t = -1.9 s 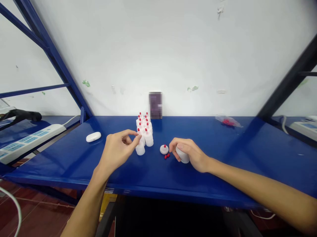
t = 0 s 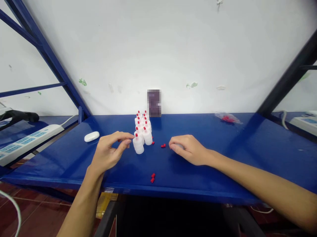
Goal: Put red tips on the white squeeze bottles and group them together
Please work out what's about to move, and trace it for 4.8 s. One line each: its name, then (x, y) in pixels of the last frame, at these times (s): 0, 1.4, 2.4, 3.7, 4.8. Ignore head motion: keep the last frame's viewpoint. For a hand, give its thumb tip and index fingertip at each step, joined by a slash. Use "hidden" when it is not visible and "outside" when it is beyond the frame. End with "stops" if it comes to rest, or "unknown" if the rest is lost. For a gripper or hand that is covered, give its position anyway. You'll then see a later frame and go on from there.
white nozzle cap: hidden hidden (177, 153) (152, 148) (151, 148)
small red tip: hidden hidden hidden (167, 182) (155, 180)
small red tip: (154, 175) (156, 170) (159, 153) (146, 146) (150, 144)
left hand: (129, 139)/(133, 138) (155, 170)/(156, 172) (159, 156)/(160, 155) (148, 150)/(149, 148) (140, 158)/(146, 157)
right hand: (171, 147)/(172, 152) (159, 143)/(152, 145) (171, 144)/(176, 158) (176, 158)/(168, 153) (159, 180)/(159, 178)

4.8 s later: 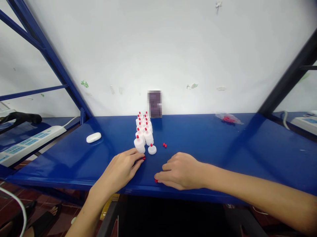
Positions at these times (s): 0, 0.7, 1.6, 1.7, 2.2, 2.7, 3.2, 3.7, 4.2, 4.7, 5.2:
white nozzle cap: hidden (179, 149) (180, 147) (180, 146) (179, 151) (174, 154) (173, 162) (175, 164) (171, 160) (152, 145) (151, 148)
small red tip: (156, 180) (165, 151) (167, 180) (167, 180) (167, 180) (167, 180) (167, 180) (167, 180) (167, 180) (167, 180) (170, 180)
small red tip: (144, 158) hidden (160, 154) (160, 154) hidden hidden hidden hidden (164, 161) (150, 140) (149, 143)
left hand: (142, 159)/(147, 157) (162, 155)/(167, 147) (159, 156)/(162, 155) (159, 155)/(162, 154) (157, 156)/(164, 152) (159, 160)/(164, 158) (160, 164)/(168, 161) (163, 167)/(170, 165) (161, 162)/(166, 160) (149, 144)/(151, 140) (165, 177)/(169, 169)
right hand: (161, 180)/(160, 178) (167, 152)/(168, 154) (173, 149)/(169, 149) (173, 149)/(170, 149) (170, 159)/(172, 153) (165, 158)/(167, 162) (167, 166)/(173, 168) (163, 166)/(176, 168) (165, 165)/(164, 157) (171, 147)/(167, 145) (175, 148)/(168, 148)

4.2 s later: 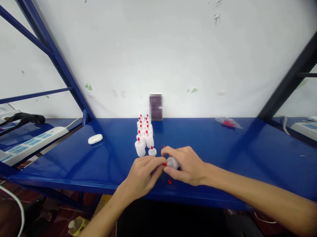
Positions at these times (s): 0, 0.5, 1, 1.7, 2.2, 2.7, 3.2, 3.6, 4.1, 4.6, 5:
white nozzle cap: (171, 163) (153, 148) (151, 151) stops
white nozzle cap: hidden hidden hidden (173, 164) (176, 168) (160, 151) (151, 147) stops
small red tip: (169, 182) (169, 182) (169, 182) (167, 165) (160, 156) (153, 148) (150, 142) stops
small red tip: (164, 164) (151, 143) (150, 146) (150, 146) (150, 146) hidden hidden hidden hidden hidden hidden
small red tip: (173, 155) (173, 155) (173, 155) hidden hidden hidden hidden hidden (180, 152) (168, 153) (176, 142)
left hand: (162, 165)/(166, 163) (149, 147)/(151, 142) (164, 180)/(169, 172) (164, 167)/(167, 166) (169, 169)/(174, 169) (155, 152)/(157, 149) (149, 143)/(149, 136) (164, 160)/(158, 170) (168, 169)/(166, 173) (166, 168)/(168, 159) (168, 168)/(170, 163)
right hand: (165, 167)/(164, 160) (171, 150)/(168, 148) (175, 151)/(168, 151) (176, 171)/(168, 167) (168, 172)/(164, 167) (170, 156)/(164, 145) (175, 154)/(168, 150) (174, 153)/(175, 153) (180, 156)/(179, 153) (170, 153)/(172, 157) (175, 141)/(175, 147)

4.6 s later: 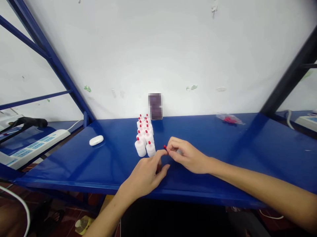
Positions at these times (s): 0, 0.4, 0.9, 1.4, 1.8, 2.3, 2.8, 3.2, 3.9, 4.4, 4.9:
white nozzle cap: hidden (181, 150) (182, 151) (180, 153) (180, 154) (177, 152) (178, 152) (178, 152) (181, 154) (178, 158) (175, 161)
small red tip: (168, 152) (175, 141) (179, 145) (176, 148) (176, 150) (173, 147) (175, 147) (175, 146) (178, 150) hidden hidden
left hand: (167, 166)/(169, 157) (169, 167)/(171, 161) (169, 167)/(170, 167) (170, 170)/(175, 149) (170, 170)/(174, 149) (169, 169)/(171, 146) (169, 169)/(172, 147) (168, 169)/(172, 149) (169, 169)/(172, 156) (171, 171)/(171, 165) (169, 167)/(168, 169)
right hand: (170, 151)/(173, 156) (175, 140)/(176, 146) (178, 144)/(180, 147) (174, 146)/(175, 151) (174, 147)/(176, 153) (172, 141)/(173, 148) (173, 142)/(174, 148) (174, 143)/(174, 148) (176, 148)/(178, 152) (175, 163)/(170, 154) (172, 167)/(161, 153)

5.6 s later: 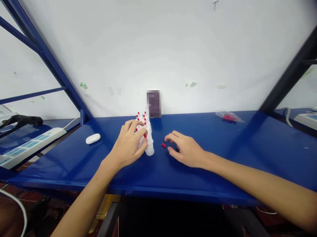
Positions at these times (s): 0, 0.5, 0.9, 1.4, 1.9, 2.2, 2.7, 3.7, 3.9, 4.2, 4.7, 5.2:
pair of small red tips: (163, 145) (163, 145) hidden hidden hidden hidden (162, 153) (162, 155) (161, 156) (161, 156) (176, 150) (176, 153)
left hand: (145, 139)/(146, 137) (147, 138)/(149, 132) (146, 137)/(149, 132) (145, 151)/(150, 148) (159, 164)/(162, 167) (160, 164)/(161, 168) (160, 160)/(161, 156) (161, 158)/(163, 155) (161, 158)/(163, 157) (162, 158)/(163, 158) (175, 153)/(177, 154) (175, 155)/(180, 154)
right hand: (170, 147)/(166, 143) (166, 146)/(161, 141) (165, 148)/(160, 144) (168, 148)/(164, 149) (171, 148)/(167, 148) (172, 149)/(168, 149) (164, 156)/(162, 155) (161, 153)/(163, 147) (161, 155)/(163, 147) (162, 155)/(163, 147) (173, 142)/(167, 144) (175, 150)/(165, 142)

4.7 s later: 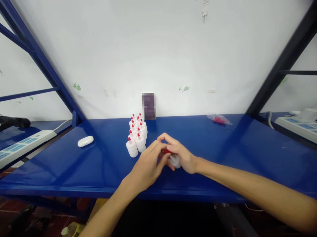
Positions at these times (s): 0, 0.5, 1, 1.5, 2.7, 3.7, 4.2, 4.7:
white nozzle cap: (174, 159) (175, 158) (174, 159) (174, 161) (175, 159) (148, 155) hidden hidden
white nozzle cap: hidden hidden hidden hidden hidden (169, 146) (173, 159) (178, 162)
pair of small red tips: (167, 151) (167, 155) (168, 156) (168, 156) (171, 156) (155, 149) (162, 154) (167, 163)
left hand: (168, 155)/(170, 156) (168, 157)/(172, 155) (168, 159)/(170, 161) (170, 157)/(172, 160) (170, 158)/(174, 158) (158, 151)/(157, 150) (165, 155)/(165, 154) (169, 163)/(171, 161)
right hand: (165, 144)/(160, 146) (168, 152)/(158, 144) (164, 153)/(154, 143) (163, 146)/(154, 139) (166, 141)/(156, 134) (170, 150)/(169, 144) (174, 159)/(178, 162) (167, 151)/(177, 163)

